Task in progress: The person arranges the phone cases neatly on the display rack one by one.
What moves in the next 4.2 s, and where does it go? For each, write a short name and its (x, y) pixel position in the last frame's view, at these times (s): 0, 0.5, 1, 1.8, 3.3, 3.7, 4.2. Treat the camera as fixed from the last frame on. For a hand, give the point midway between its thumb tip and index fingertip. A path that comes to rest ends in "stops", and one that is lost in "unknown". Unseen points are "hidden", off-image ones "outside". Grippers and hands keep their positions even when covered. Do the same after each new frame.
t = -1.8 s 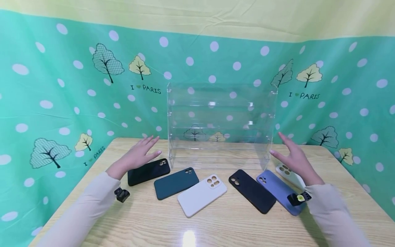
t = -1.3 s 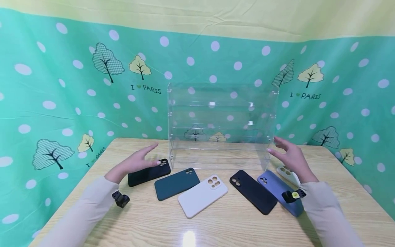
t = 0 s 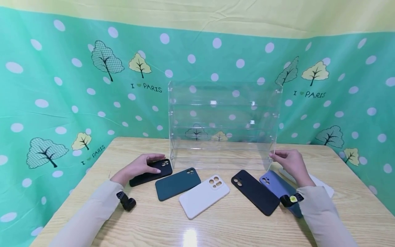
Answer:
black phone case: (151, 174) (151, 173) (150, 174) (143, 177) (180, 105) (215, 85) (240, 56)
left hand: (159, 164) (161, 167) (161, 166) (155, 159) (188, 83) (216, 56) (232, 25)

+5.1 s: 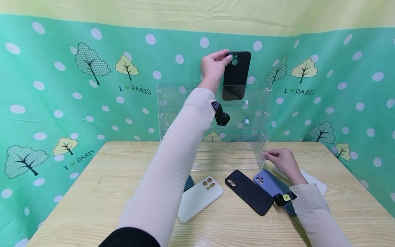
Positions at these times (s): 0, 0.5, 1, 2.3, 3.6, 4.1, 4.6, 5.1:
dark green phone case: (188, 183) (188, 183) (188, 183) (188, 183) (172, 188) (171, 189) (170, 187) (161, 184)
left hand: (229, 50) (231, 56) (228, 61) (177, 161) (179, 181) (180, 182) (179, 173) (173, 171)

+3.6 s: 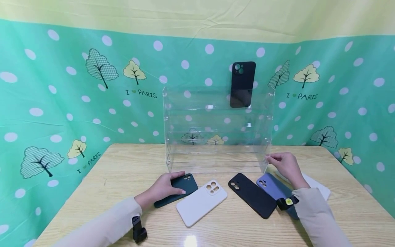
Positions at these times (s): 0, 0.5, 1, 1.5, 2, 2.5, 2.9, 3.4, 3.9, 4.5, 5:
dark green phone case: (176, 190) (176, 190) (174, 189) (166, 185) (169, 159) (174, 114) (181, 86) (182, 61) (186, 60) (191, 75) (191, 82)
left hand: (183, 183) (184, 184) (183, 175) (177, 173) (175, 144) (172, 94) (174, 63) (169, 37) (172, 38) (179, 55) (179, 63)

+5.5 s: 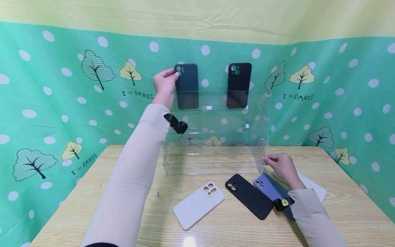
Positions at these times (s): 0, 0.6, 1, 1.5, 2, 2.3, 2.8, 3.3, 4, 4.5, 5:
left hand: (174, 69) (171, 69) (178, 87) (196, 135) (206, 174) (208, 185) (209, 195) (208, 194) (210, 196) (209, 186) (206, 183)

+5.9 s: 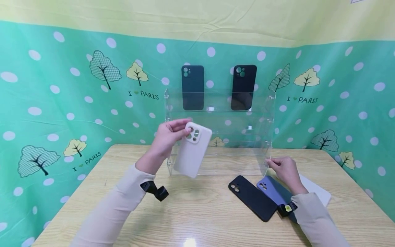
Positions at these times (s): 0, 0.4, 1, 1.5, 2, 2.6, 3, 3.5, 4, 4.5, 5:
white phone case: (193, 150) (192, 124) (188, 92) (189, 89) (190, 100) (192, 111) stops
left hand: (188, 125) (182, 97) (172, 68) (174, 66) (175, 78) (180, 90) (180, 90) (180, 91) (178, 92) (174, 98) (166, 126)

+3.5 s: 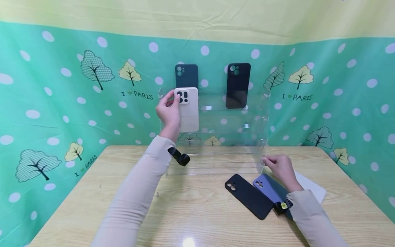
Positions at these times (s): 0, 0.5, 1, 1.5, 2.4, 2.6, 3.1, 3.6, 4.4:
white phone case: (302, 185) (302, 185) (302, 185) (302, 185) (302, 185) (297, 182) (297, 182) (296, 182) (298, 177)
left hand: (173, 90) (172, 91) (168, 97) (160, 127) (157, 157) (159, 160) stops
right hand: (262, 159) (262, 159) (262, 159) (262, 159) (279, 170) (282, 171) (282, 169) (282, 172) (285, 160)

